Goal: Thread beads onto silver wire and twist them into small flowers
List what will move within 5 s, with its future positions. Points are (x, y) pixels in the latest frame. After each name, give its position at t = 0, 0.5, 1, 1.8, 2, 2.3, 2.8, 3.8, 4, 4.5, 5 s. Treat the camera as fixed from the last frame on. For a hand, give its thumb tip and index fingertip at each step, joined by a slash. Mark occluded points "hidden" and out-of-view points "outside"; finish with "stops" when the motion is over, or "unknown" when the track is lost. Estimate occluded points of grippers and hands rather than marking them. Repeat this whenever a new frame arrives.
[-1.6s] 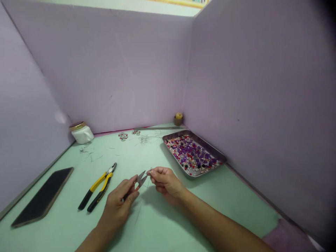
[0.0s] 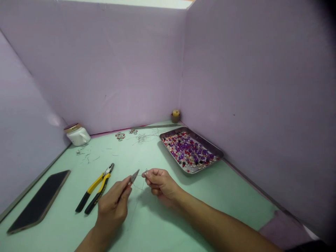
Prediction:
orange thread snips: (131, 181) (125, 176) (123, 188) (130, 185) (124, 177) (104, 154) (93, 157) stops
yellow and black pliers: (96, 188) (96, 188) (104, 180) (86, 171) stops
beaded silver wire: (143, 178) (140, 181) (140, 183) (140, 183) (139, 185) (139, 184) (140, 184) (142, 187) (142, 187) (142, 188) (140, 190)
left hand: (129, 189)/(132, 176) (127, 180)/(127, 172) (107, 187)/(105, 177) (128, 190)/(127, 191) (121, 183)/(121, 185) (105, 156)/(103, 159) (122, 160)/(123, 160) (140, 186)/(136, 191) (140, 188)/(135, 191) (141, 187)/(135, 190) (133, 187)/(128, 192)
right hand: (145, 173)/(144, 178) (142, 176)/(140, 177) (142, 177)/(140, 178) (142, 177)/(141, 180) (141, 178)/(141, 181) (141, 178)/(142, 184) (142, 176)/(143, 180) (140, 182)/(142, 187) stops

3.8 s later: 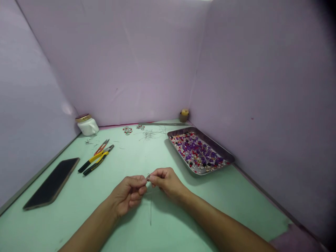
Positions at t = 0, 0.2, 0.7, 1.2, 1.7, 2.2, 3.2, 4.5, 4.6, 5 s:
beaded silver wire: (149, 182) (149, 182) (149, 183) (147, 184) (147, 183) (148, 187) (146, 183) (138, 175) (134, 172) (141, 180)
left hand: (147, 181)/(143, 185) (147, 182)/(142, 185) (148, 182)/(142, 184) (140, 181)/(135, 185) (147, 181)/(149, 180) (147, 185)/(145, 186) (147, 180)/(143, 183) (139, 171)/(134, 176) (134, 167)/(128, 172) (141, 176)/(136, 180)
right hand: (148, 177)/(149, 182) (148, 178)/(149, 183) (149, 180)/(150, 184) (148, 178)/(149, 182) (149, 179)/(147, 184) (152, 181)/(148, 182) (148, 181)/(149, 183) (152, 178)/(156, 190) (154, 176)/(158, 188) (160, 163)/(157, 168)

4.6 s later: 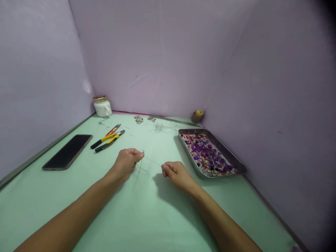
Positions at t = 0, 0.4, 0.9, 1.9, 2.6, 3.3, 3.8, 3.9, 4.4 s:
beaded silver wire: (144, 158) (150, 168) (158, 173) (159, 175) (155, 174) (154, 173) (156, 171) stops
left hand: (144, 154)/(138, 157) (150, 163)/(145, 166) (161, 169)/(158, 172) (151, 167)/(153, 171) (156, 171)/(157, 168) (155, 173)/(153, 175) (157, 169)/(153, 171) (159, 169)/(153, 172) (159, 172)/(154, 175)
right hand: (163, 166)/(165, 178) (171, 155)/(167, 160) (160, 168)/(158, 171) (162, 167)/(161, 170) (156, 172)/(157, 177) (158, 171)/(153, 171) (160, 169)/(157, 170) stops

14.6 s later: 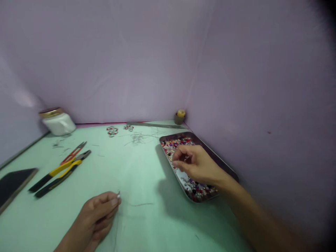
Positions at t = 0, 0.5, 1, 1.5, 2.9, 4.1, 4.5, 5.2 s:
beaded silver wire: (120, 199) (89, 194) (77, 198) (75, 196) (78, 205) (110, 215) (117, 223) (123, 226)
small pale bead: (173, 164) (116, 203) (115, 216) (115, 215) (117, 213) (120, 223) hidden hidden
left hand: (119, 198)/(113, 208) (89, 193)/(85, 199) (79, 196)/(80, 205) (64, 199)/(65, 205) (61, 222)/(66, 220) (110, 213)/(101, 220) (114, 222)/(108, 231) (121, 231)/(115, 242)
right hand: (175, 164)/(175, 164) (117, 209)/(121, 198) (116, 221)/(118, 206) (115, 223)/(119, 211) (117, 221)/(120, 210) (147, 194)/(143, 189) outside/(112, 221) (130, 232)/(131, 212)

